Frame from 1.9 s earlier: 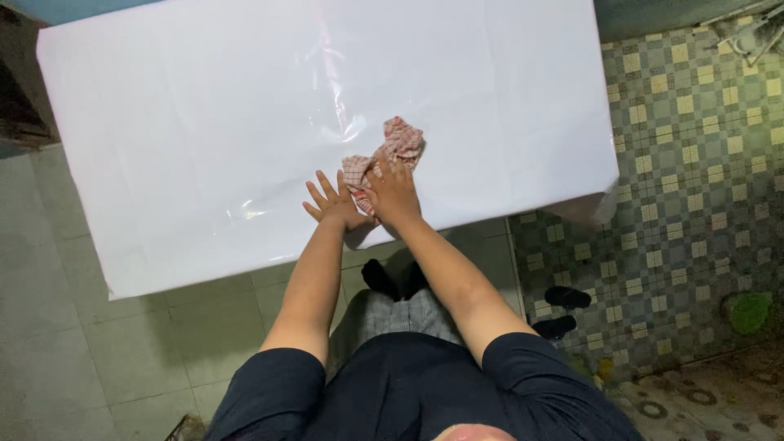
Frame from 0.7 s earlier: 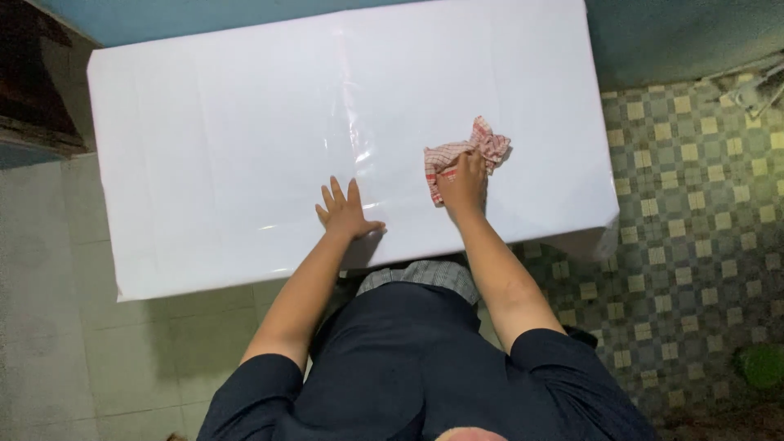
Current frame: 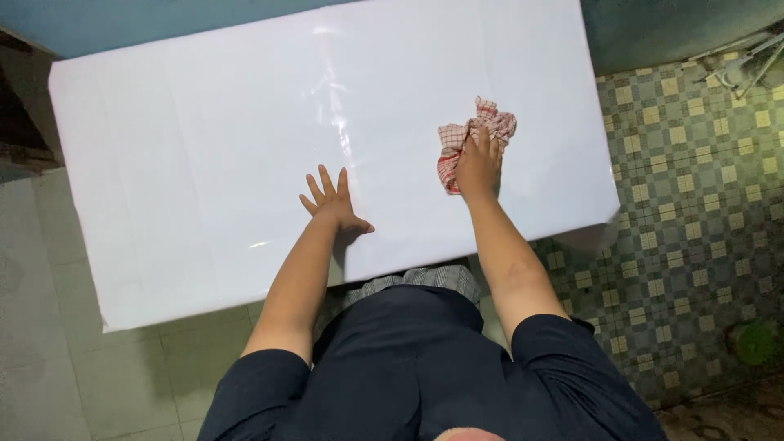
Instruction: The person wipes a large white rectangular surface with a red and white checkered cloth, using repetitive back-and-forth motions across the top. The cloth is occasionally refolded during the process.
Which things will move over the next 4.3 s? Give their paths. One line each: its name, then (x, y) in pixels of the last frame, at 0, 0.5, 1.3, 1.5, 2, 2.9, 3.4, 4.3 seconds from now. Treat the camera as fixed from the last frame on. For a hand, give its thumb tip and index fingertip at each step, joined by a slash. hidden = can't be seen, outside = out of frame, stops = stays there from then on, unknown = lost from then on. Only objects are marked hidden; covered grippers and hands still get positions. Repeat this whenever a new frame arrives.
red and white checkered cloth: (474, 138) (403, 149) (401, 153) (464, 132) (386, 162) (418, 138) (388, 132) (375, 143)
left hand: (371, 233)/(341, 172) (373, 232)/(342, 172) (373, 231)/(341, 172) (374, 232)/(343, 171) (369, 218)/(343, 172) (365, 200)/(333, 145) stops
right hand: (464, 154)/(468, 137) (401, 170)/(395, 151) (391, 182)/(397, 155) (442, 153)/(460, 134) (384, 190)/(381, 174) (404, 148)/(410, 132) (367, 161)/(370, 147) (360, 171)/(359, 159)

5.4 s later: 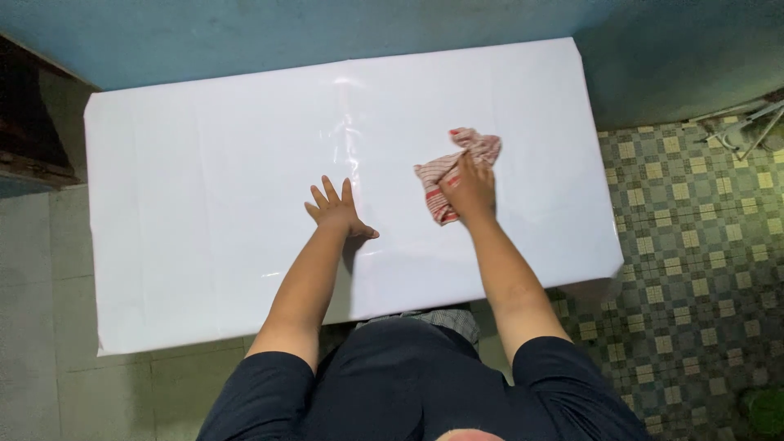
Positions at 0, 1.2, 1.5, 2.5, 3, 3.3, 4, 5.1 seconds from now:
red and white checkered cloth: (456, 168) (444, 147) (383, 178) (436, 151) (384, 151) (454, 145) (394, 161) (386, 188)
left hand: (376, 236)/(344, 183) (376, 231)/(345, 175) (377, 230)/(343, 174) (378, 229)/(344, 172) (377, 226)/(344, 175) (378, 225)/(346, 172) (377, 225)/(344, 172) (397, 217)/(378, 178)
right hand: (441, 182)/(460, 157) (419, 165)/(426, 145) (376, 203)/(373, 185) (420, 168)/(432, 142) (362, 186)/(367, 160) (436, 163)/(448, 140) (386, 185)/(390, 160) (396, 170)/(390, 171)

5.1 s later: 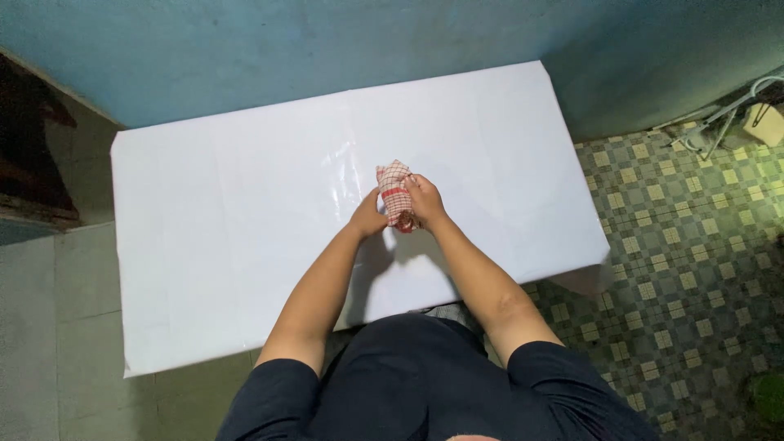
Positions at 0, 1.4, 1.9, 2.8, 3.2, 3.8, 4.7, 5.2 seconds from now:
red and white checkered cloth: (396, 194) (451, 250) (445, 237) (412, 169) (462, 141) (434, 144) (460, 139) (392, 166)
left hand: (409, 217)/(388, 186) (437, 254)/(441, 242) (421, 239)/(428, 242) (394, 199)/(356, 161) (391, 192)/(355, 160) (385, 197)/(350, 161) stops
right hand: (403, 177)/(397, 179) (481, 222)/(480, 215) (448, 276)/(436, 230) (383, 188)/(387, 163) (442, 147)/(460, 128) (419, 151)/(428, 133) (453, 139)/(466, 124) (379, 178)/(376, 165)

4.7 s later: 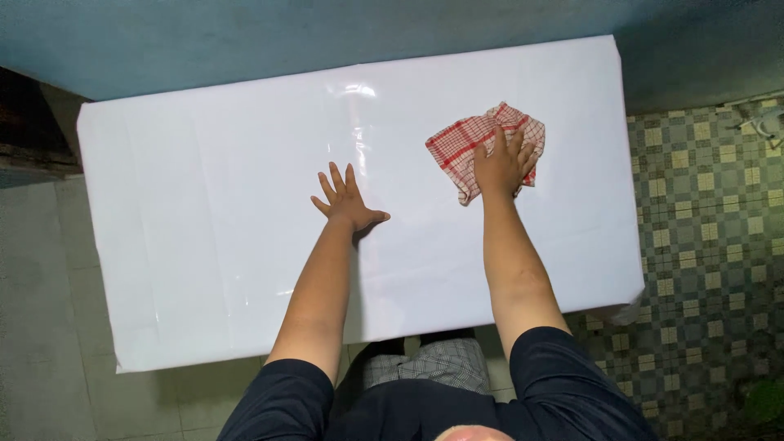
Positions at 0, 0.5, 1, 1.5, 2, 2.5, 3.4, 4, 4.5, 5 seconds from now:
red and white checkered cloth: (488, 146) (401, 177) (458, 141) (474, 137) (382, 155) (480, 123) (424, 119) (480, 118) (394, 197) (403, 266)
left hand: (388, 218)/(347, 167) (389, 219)/(344, 169) (384, 209)/(345, 167) (387, 202)/(348, 153) (376, 195)/(345, 159) (386, 200)/(346, 151) (386, 200)/(345, 151) (388, 199)/(343, 152) (369, 174)/(344, 155) (422, 275)/(390, 247)
right hand: (479, 147)/(498, 127) (384, 192)/(383, 173) (429, 156)/(444, 131) (453, 150)/(468, 125) (363, 180)/(357, 170) (454, 127)/(475, 106) (397, 143)/(405, 121) (456, 131)/(476, 111) (390, 210)/(379, 202) (404, 241)/(400, 232)

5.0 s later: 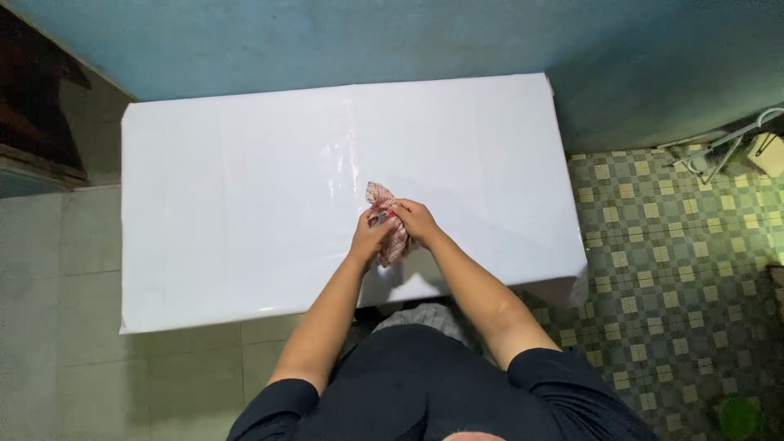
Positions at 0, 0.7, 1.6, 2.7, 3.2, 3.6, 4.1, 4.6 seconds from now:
red and white checkered cloth: (387, 224) (450, 251) (423, 189) (425, 96) (431, 95) (362, 94) (453, 91) (396, 103)
left hand: (401, 221)/(376, 209) (425, 235)/(429, 239) (381, 219)/(376, 213) (377, 155)/(337, 131) (377, 159)/(337, 133) (378, 157)/(338, 131) (378, 156)/(338, 129) (378, 157)/(345, 116)
right hand: (388, 205)/(384, 201) (468, 228)/(462, 233) (445, 177)/(446, 184) (418, 105)/(419, 91) (430, 105)/(432, 91) (355, 114)/(352, 104) (446, 98)/(449, 88) (404, 115)/(397, 105)

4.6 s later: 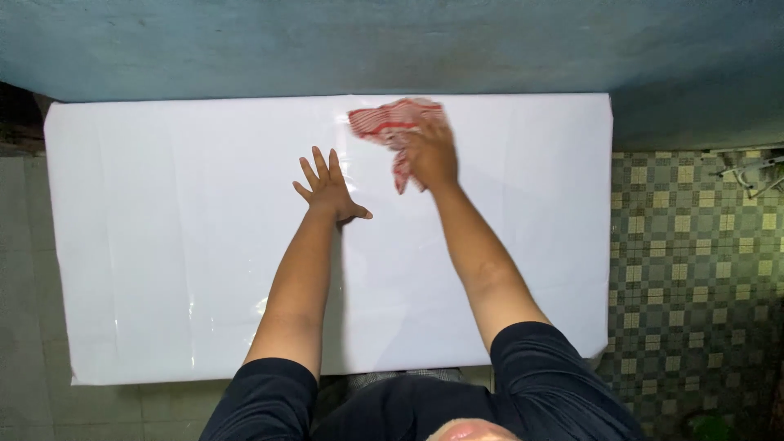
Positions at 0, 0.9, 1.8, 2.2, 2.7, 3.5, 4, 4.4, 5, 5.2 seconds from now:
red and white checkered cloth: (402, 130) (456, 118) (478, 114) (346, 135) (459, 114) (480, 115) (430, 127) (387, 121) (494, 117) (393, 116)
right hand: (410, 148)/(403, 133) (460, 132)/(463, 121) (473, 123)/(486, 116) (341, 156)/(337, 149) (452, 122)/(455, 110) (461, 128)/(465, 111) (436, 140)/(430, 128) (381, 147)/(374, 130) (491, 128)/(493, 112) (381, 139)/(375, 116)

